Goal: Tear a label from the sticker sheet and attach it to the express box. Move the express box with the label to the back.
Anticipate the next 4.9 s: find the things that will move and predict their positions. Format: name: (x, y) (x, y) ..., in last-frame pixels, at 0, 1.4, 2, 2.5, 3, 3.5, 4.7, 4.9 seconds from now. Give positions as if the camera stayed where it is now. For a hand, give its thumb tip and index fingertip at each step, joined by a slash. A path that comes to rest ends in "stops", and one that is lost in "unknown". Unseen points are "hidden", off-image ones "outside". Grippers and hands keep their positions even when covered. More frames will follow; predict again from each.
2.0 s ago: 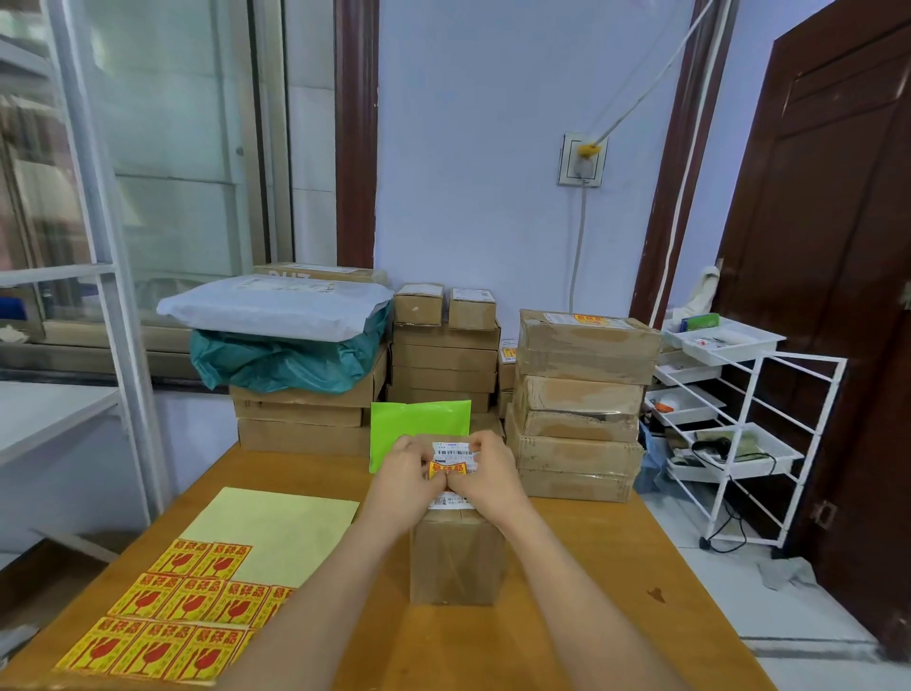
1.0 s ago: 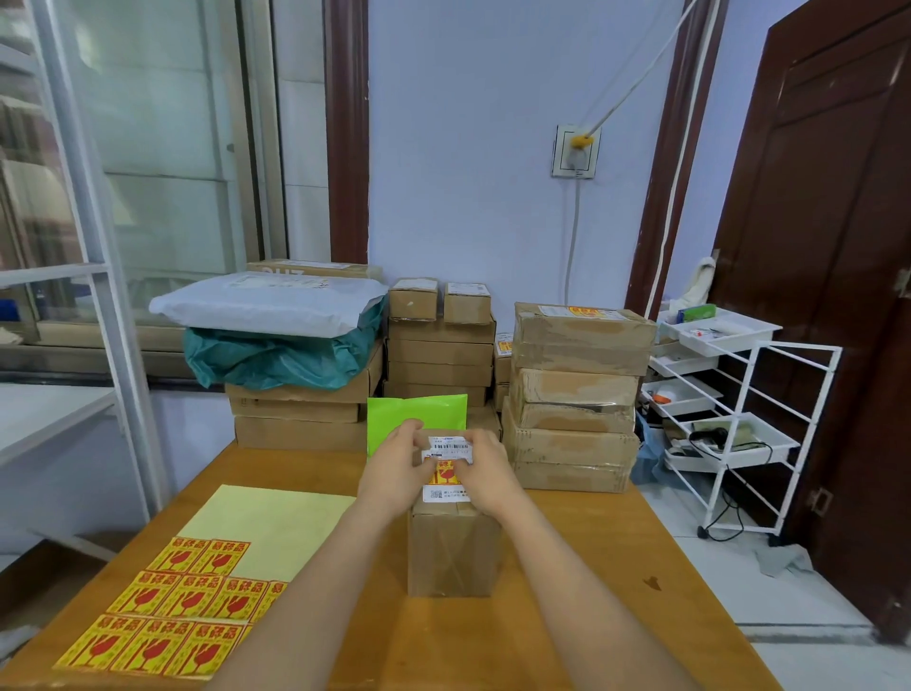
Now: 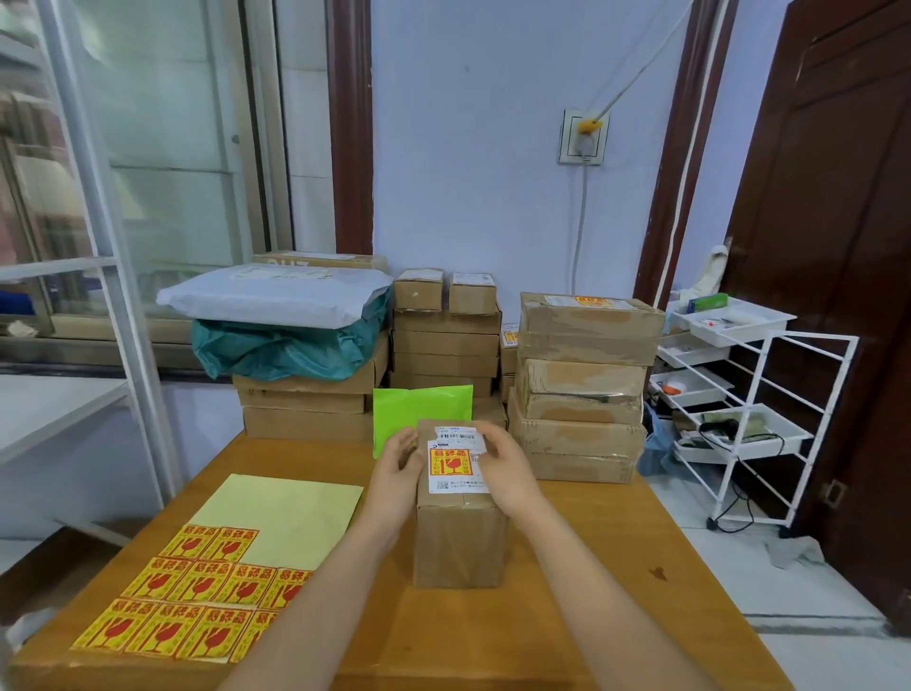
taped cardboard express box: (460, 506) (592, 483) (595, 470) (584, 464) stops
bright green mailer bag: (420, 410) (420, 410) (420, 410) (420, 410) (421, 420) (422, 420) (581, 432) (562, 437)
left hand: (420, 447)/(414, 427) (536, 491)/(548, 451) (542, 486)/(553, 442) (450, 481)/(448, 445) (387, 453)/(376, 428) (385, 431)/(372, 407) (442, 401)/(434, 381) (441, 389)/(435, 371)
right hand: (478, 462)/(460, 432) (638, 486)/(604, 438) (633, 470)/(616, 435) (502, 458)/(488, 438) (461, 441)/(473, 414) (454, 413)/(460, 366) (599, 435)/(588, 419) (562, 399)/(570, 397)

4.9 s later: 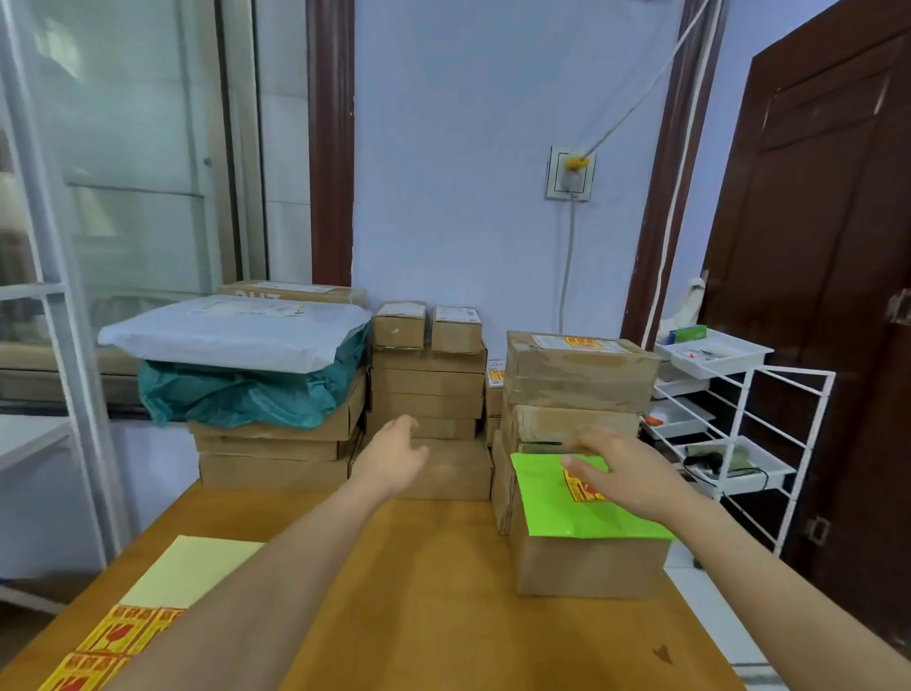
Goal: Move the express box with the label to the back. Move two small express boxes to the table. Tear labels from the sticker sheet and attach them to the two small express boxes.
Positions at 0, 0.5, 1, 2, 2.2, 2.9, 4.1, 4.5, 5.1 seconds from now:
small box with torn white label: (400, 325) (400, 325) (407, 313) (414, 318) (419, 291) (404, 420) (390, 658) (383, 679) (383, 679)
small box with barcode label: (457, 329) (457, 329) (456, 322) (463, 306) (474, 282) (485, 403) (483, 649) (467, 683) (467, 683)
left hand: (422, 440)/(415, 417) (417, 366)/(409, 345) (415, 308)/(393, 296) (399, 307)/(383, 306) (412, 288)/(379, 284) (390, 410)/(368, 416) (362, 615)/(356, 592) (240, 611)/(257, 594) (158, 652)/(193, 646)
right hand: (556, 456)/(563, 450) (449, 363)/(445, 365) (467, 327)/(473, 319) (474, 301)/(488, 298) (485, 283)/(497, 278) (501, 428)/(509, 386) (506, 627)/(528, 591) (309, 617)/(299, 618) (231, 650)/(221, 626)

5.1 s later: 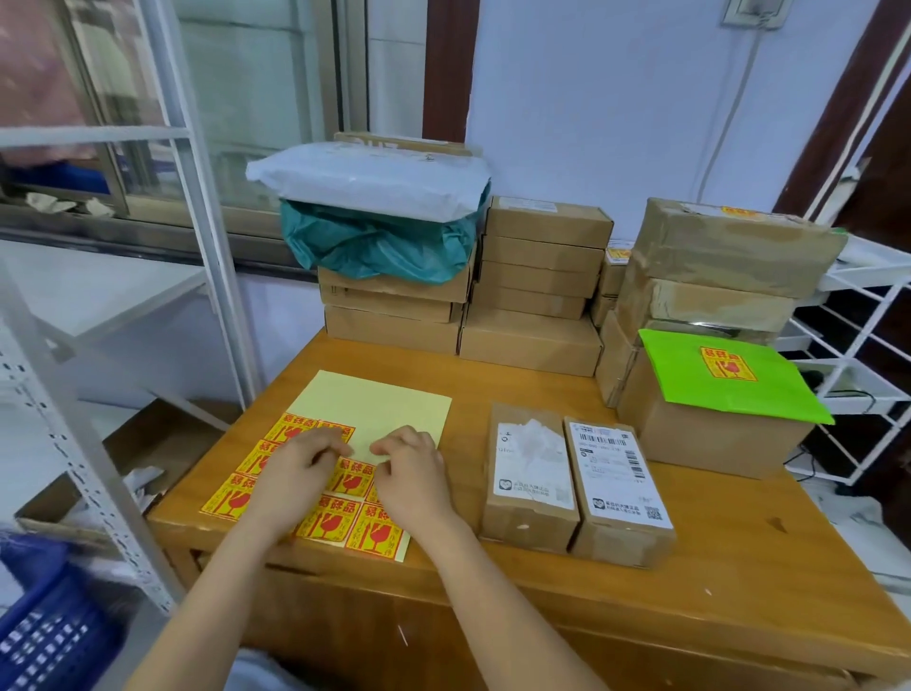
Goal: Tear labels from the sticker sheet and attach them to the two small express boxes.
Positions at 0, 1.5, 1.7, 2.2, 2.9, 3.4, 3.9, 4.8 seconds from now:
yellow and red fragile sticker: hidden (442, 402) (522, 429) (543, 446) (531, 453) stops
left hand: (327, 449)/(352, 450) (379, 410)/(401, 405) (469, 407)/(480, 406) (526, 426)/(526, 440) (519, 437)/(513, 443) (519, 426)/(515, 446) (528, 453)/(519, 449) (527, 465)/(517, 450)
right hand: (384, 457)/(370, 440) (470, 389)/(459, 388) (544, 407)/(536, 412) (562, 426)/(556, 431) (541, 451)/(540, 433) (543, 445)/(537, 426) (544, 457)/(535, 430) (542, 458)/(533, 430)

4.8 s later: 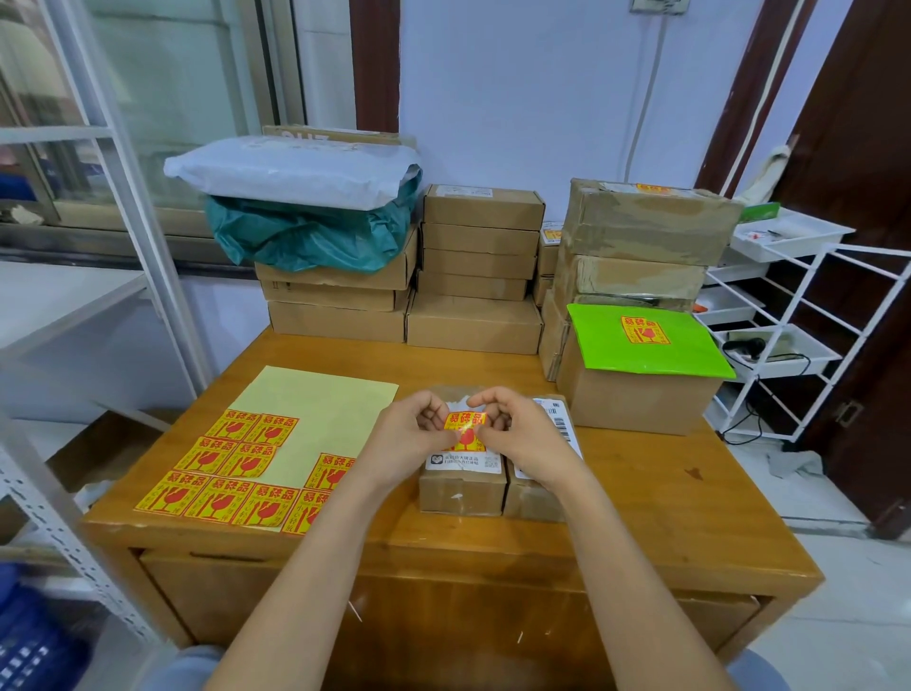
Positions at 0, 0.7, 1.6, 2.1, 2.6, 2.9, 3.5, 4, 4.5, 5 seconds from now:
left hand: (460, 438)/(448, 424) (457, 435)/(439, 410) (457, 425)/(438, 399) (441, 429)/(437, 405) (450, 443)/(434, 400) (465, 422)/(437, 392) (435, 428)/(431, 402) (318, 422)/(327, 415) (305, 454)/(323, 442) (322, 461)/(324, 461)
right hand: (475, 430)/(465, 404) (461, 440)/(458, 394) (460, 423)/(463, 388) (482, 424)/(465, 389) (475, 442)/(458, 389) (476, 429)/(461, 391) (486, 423)/(464, 387) (403, 417)/(375, 396) (358, 455)/(344, 428) (360, 455)/(347, 438)

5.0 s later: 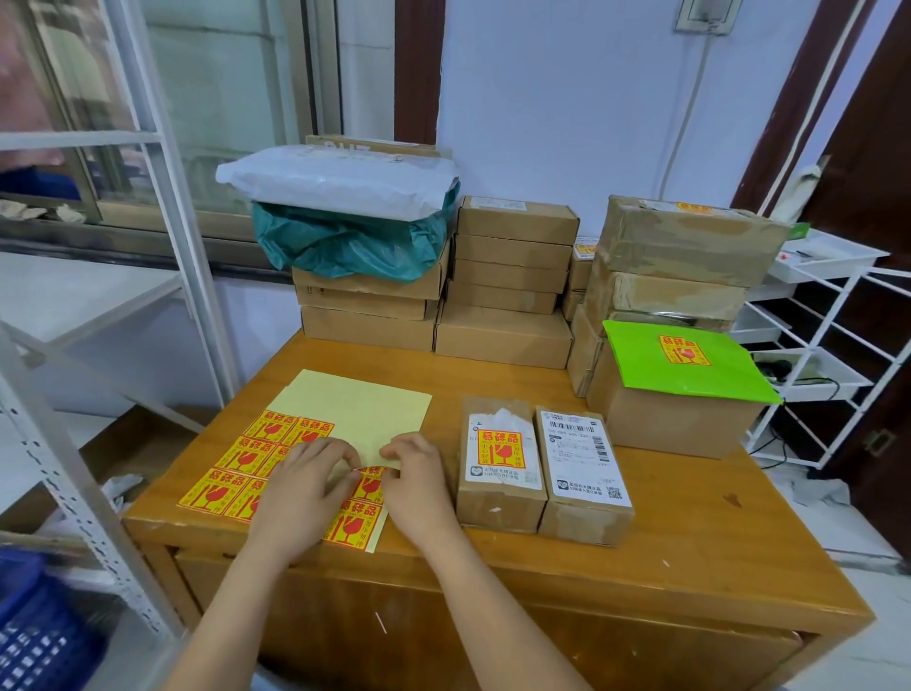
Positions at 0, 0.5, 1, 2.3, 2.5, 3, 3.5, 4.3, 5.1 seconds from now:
yellow and red fragile sticker: (367, 484) (369, 475) (370, 460) (555, 440) (568, 428) (579, 439) (576, 443) (577, 452) (573, 454)
left hand: (357, 468)/(359, 468) (351, 470)/(353, 452) (353, 489)/(351, 452) (528, 432)/(528, 449) (546, 422)/(541, 436) (558, 425)/(555, 439) (556, 426)/(547, 445) (568, 449)/(553, 450) (565, 456)/(551, 454)
right hand: (393, 463)/(380, 446) (383, 459)/(379, 456) (386, 453)/(379, 442) (567, 424)/(557, 425) (573, 416)/(565, 415) (578, 428)/(577, 429) (585, 432)/(579, 424) (584, 442)/(582, 422) (582, 446)/(573, 430)

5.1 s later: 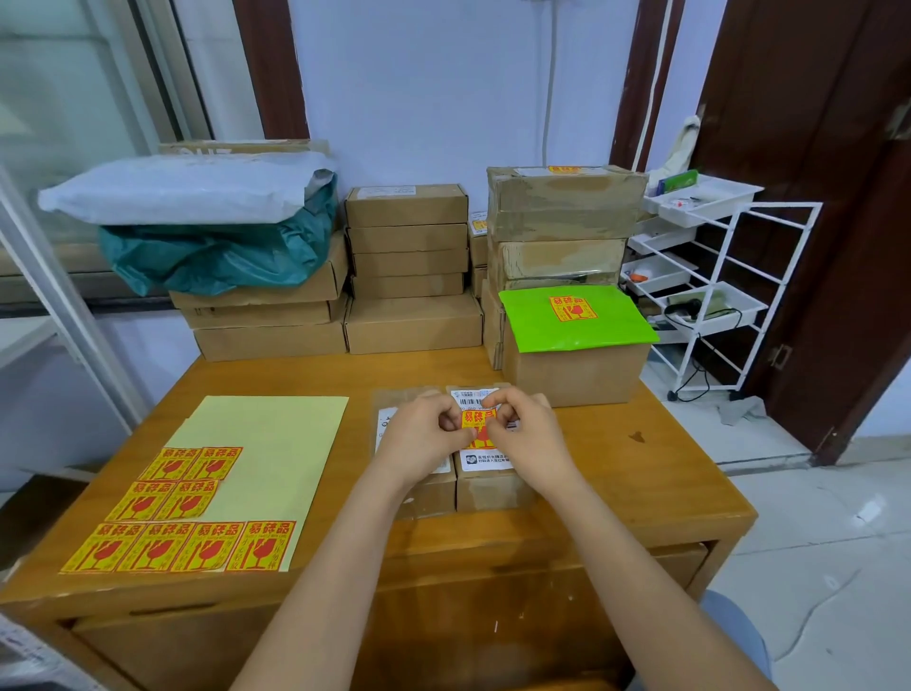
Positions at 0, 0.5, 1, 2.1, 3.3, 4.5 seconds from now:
small box with torn white label: (414, 459) (414, 459) (414, 459) (414, 459) (419, 466) (583, 437)
small box with barcode label: (492, 452) (492, 452) (492, 452) (492, 452) (495, 449) (646, 427)
yellow and red fragile sticker: hidden hidden hidden hidden (418, 448) (575, 424)
yellow and red fragile sticker: (480, 427) (480, 428) (480, 431) (481, 432) (487, 437) (638, 419)
left hand: (474, 431)/(459, 433) (474, 431)/(458, 432) (474, 428)/(461, 413) (452, 414)/(454, 411) (374, 439)/(384, 439) (566, 439)/(535, 406)
right hand: (490, 418)/(479, 405) (482, 424)/(480, 403) (501, 430)/(492, 396) (510, 415)/(492, 385) (517, 430)/(513, 408) (670, 421)/(661, 400)

